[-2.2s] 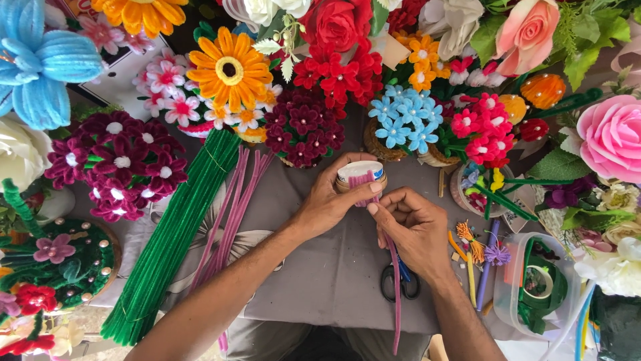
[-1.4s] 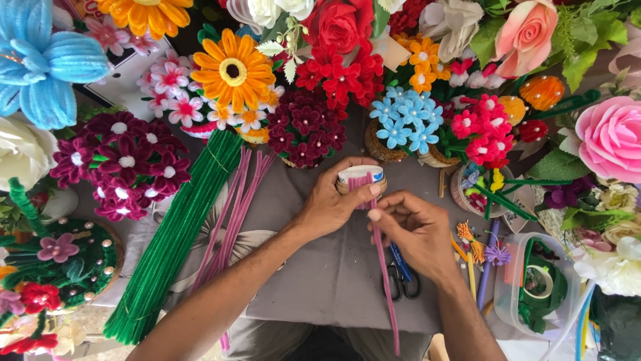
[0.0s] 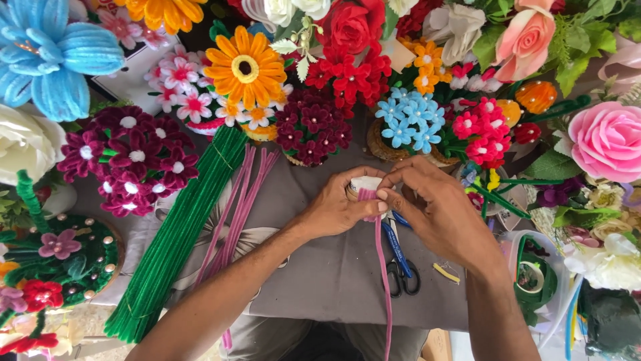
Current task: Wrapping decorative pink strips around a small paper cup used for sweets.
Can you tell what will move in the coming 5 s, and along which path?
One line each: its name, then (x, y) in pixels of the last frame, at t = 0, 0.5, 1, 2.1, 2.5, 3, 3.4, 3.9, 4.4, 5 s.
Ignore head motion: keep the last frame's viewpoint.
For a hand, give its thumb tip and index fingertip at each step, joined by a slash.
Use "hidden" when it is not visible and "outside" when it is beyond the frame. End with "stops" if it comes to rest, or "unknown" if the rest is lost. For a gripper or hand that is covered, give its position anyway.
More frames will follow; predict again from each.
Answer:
small paper cup with pink strips: (367, 193) (364, 181) (364, 178) (374, 194) (373, 190) (373, 189) (374, 190) (375, 190) (377, 192) (373, 184)
pink pipe cleaner: (384, 273) (381, 262) (385, 263) (458, 218) (460, 210) (461, 206) (461, 207) (461, 206) (463, 215) (470, 224)
blue-handled wire cutters: (394, 233) (394, 233) (394, 233) (394, 233) (423, 233) (423, 232) (418, 233) (414, 233) stops
left hand: (386, 210)/(388, 184) (384, 190)/(385, 167) (377, 176)/(380, 157) (383, 206)/(389, 181) (381, 200)/(385, 177) (383, 199)/(385, 175) (383, 201)/(385, 176) (385, 204)/(386, 176) (386, 207)/(387, 178) (382, 196)/(382, 172)
right hand: (383, 194)/(381, 191) (387, 189)/(394, 182) (370, 201)/(367, 206) (400, 253)/(423, 232) (402, 259)/(419, 225) (414, 249)/(400, 238) (414, 245)/(397, 242) (412, 244)/(396, 248) (411, 240)/(407, 268) (396, 254)/(419, 228)

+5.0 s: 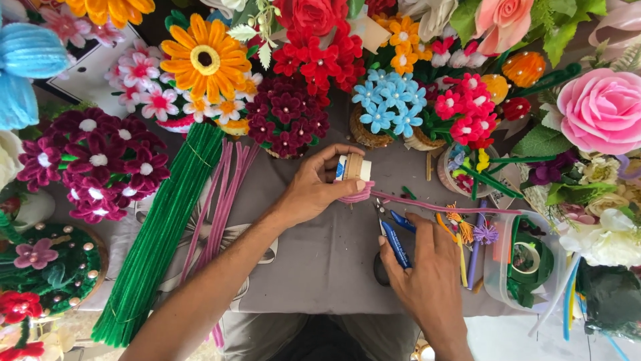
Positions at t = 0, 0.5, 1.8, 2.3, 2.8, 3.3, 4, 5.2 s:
pink pipe cleaner: (449, 210) (449, 210) (449, 210) (456, 210) (433, 215) (365, 223) (373, 253) (359, 258)
blue-handled wire cutters: (394, 227) (380, 229) (370, 234) stops
right hand: (383, 244)/(406, 217) (365, 245)/(394, 213) (383, 195)/(379, 194) (398, 198)/(396, 193) (405, 198)/(409, 187) (367, 205)/(369, 200) (358, 205)/(357, 210) (369, 196)/(365, 180)

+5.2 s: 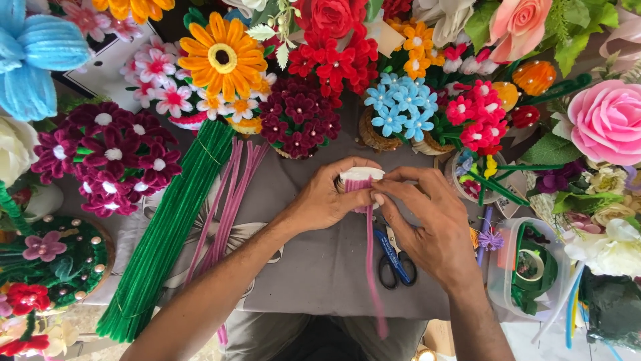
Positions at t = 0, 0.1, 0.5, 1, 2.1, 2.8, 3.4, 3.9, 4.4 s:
small paper cup with pink strips: (361, 186) (359, 186) (360, 189) (359, 189) (358, 190) (359, 193) (358, 179) (360, 179) (369, 200)
pink pipe cleaner: (370, 259) (376, 258) (368, 260) (367, 264) (364, 269) (359, 269) (382, 255) (395, 255) (425, 251)
left hand: (376, 192)/(381, 172) (377, 193)/(382, 173) (380, 201)/(381, 177) (380, 209)/(383, 182) (377, 206)/(383, 180) (377, 216)/(380, 192) (374, 183)/(374, 161) (363, 166)/(374, 159) (378, 202)/(387, 175)
right hand: (381, 198)/(378, 182) (377, 195)/(376, 181) (377, 189)/(372, 184) (378, 184)/(372, 188) (377, 189)/(370, 182) (375, 194)/(372, 200) (365, 208)/(365, 210) (367, 201)/(365, 200) (386, 213)/(385, 212)

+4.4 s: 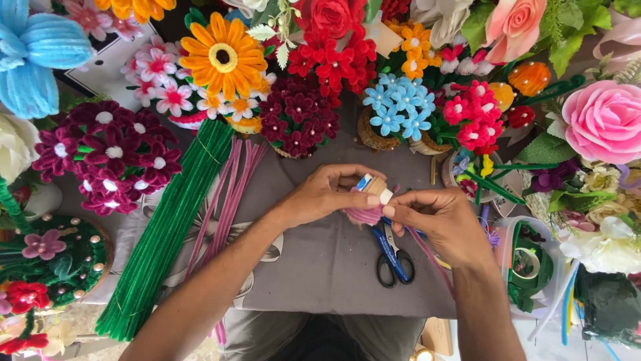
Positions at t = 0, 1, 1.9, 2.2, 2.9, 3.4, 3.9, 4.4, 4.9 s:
small paper cup with pink strips: (369, 198) (366, 191) (365, 183) (366, 183) (365, 182) (365, 181) (367, 182) stops
pink pipe cleaner: (424, 247) (459, 209) (454, 193) (448, 193) (447, 200) (447, 200) (447, 200) (447, 200) (464, 199)
blue-handled wire cutters: (384, 239) (389, 229) (400, 226) (400, 228) (406, 233) (393, 234) (393, 248) stops
left hand: (377, 199)/(385, 173) (373, 195)/(379, 174) (374, 194)/(375, 167) (374, 196)/(375, 168) (375, 195)/(374, 165) (375, 193)/(377, 163) (378, 194)/(380, 165) (384, 205)/(384, 162) (377, 188)/(378, 161)
right hand: (385, 210)/(384, 209) (382, 253)/(408, 216) (403, 237)/(389, 235) (403, 237)/(390, 245) (402, 243)/(400, 255) (373, 251)/(404, 220) (386, 203)/(390, 194) (389, 197)/(385, 198) (409, 205)/(405, 200)

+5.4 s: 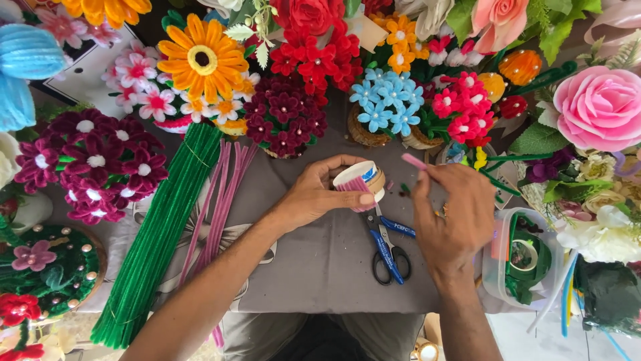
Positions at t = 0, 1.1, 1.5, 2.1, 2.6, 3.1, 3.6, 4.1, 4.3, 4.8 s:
small paper cup with pink strips: (360, 183) (352, 177) (349, 176) (348, 175) (349, 177) (349, 182) (349, 184) (346, 179) (342, 172) (342, 173)
pink pipe cleaner: (433, 174) (377, 249) (372, 244) (373, 246) (361, 237) stops
left hand: (367, 196)/(369, 163) (365, 193)/(367, 160) (365, 192)/(365, 160) (365, 190)/(363, 159) (364, 190)/(363, 160) (367, 191)/(370, 169) (367, 196)/(367, 172) (364, 187)/(364, 165) (359, 175)/(357, 150) (354, 169)/(358, 148)
right hand: (425, 171)/(426, 173) (365, 201)/(364, 200) (363, 200)/(360, 201) (362, 197)/(359, 199) (361, 203)/(359, 199) (367, 191)/(364, 178) (363, 190)/(361, 180) (367, 182)/(369, 175) (349, 205)/(355, 199) (346, 193)/(342, 204)

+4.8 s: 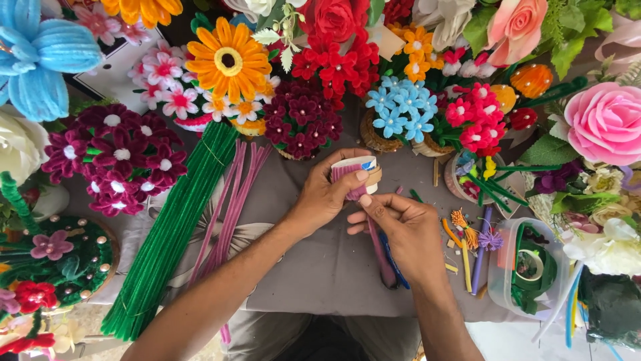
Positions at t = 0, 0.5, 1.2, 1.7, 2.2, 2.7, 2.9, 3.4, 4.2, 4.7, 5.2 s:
small paper cup with pink strips: (356, 176) (373, 200) (365, 182) (364, 177) (366, 179) stops
pink pipe cleaner: (378, 241) (420, 236) (429, 199) (425, 186) (428, 188) (422, 196) (417, 190) (417, 190) (417, 190) (417, 190) hidden
blue-handled wire cutters: (392, 258) (392, 258) (392, 232) (404, 231) (395, 226) (397, 230) (399, 231) (382, 234) stops
left hand: (368, 172)/(371, 152) (381, 209)/(390, 180) (373, 191)/(377, 167) (372, 186)/(373, 162) (374, 189)/(375, 162) (377, 196)/(378, 167) (375, 193)/(375, 164) (375, 189)/(376, 160) (380, 195)/(377, 158) (381, 196)/(380, 157) (373, 182)/(379, 162)
right hand: (360, 195)/(355, 206) (385, 218)/(382, 225) (384, 257)/(408, 223) (401, 244)/(399, 224) (397, 231)/(384, 239) (401, 227)/(387, 249) (399, 234)/(393, 248) (371, 249)/(396, 220) (391, 196)/(388, 193) (397, 199)/(392, 193) (403, 198)/(396, 194)

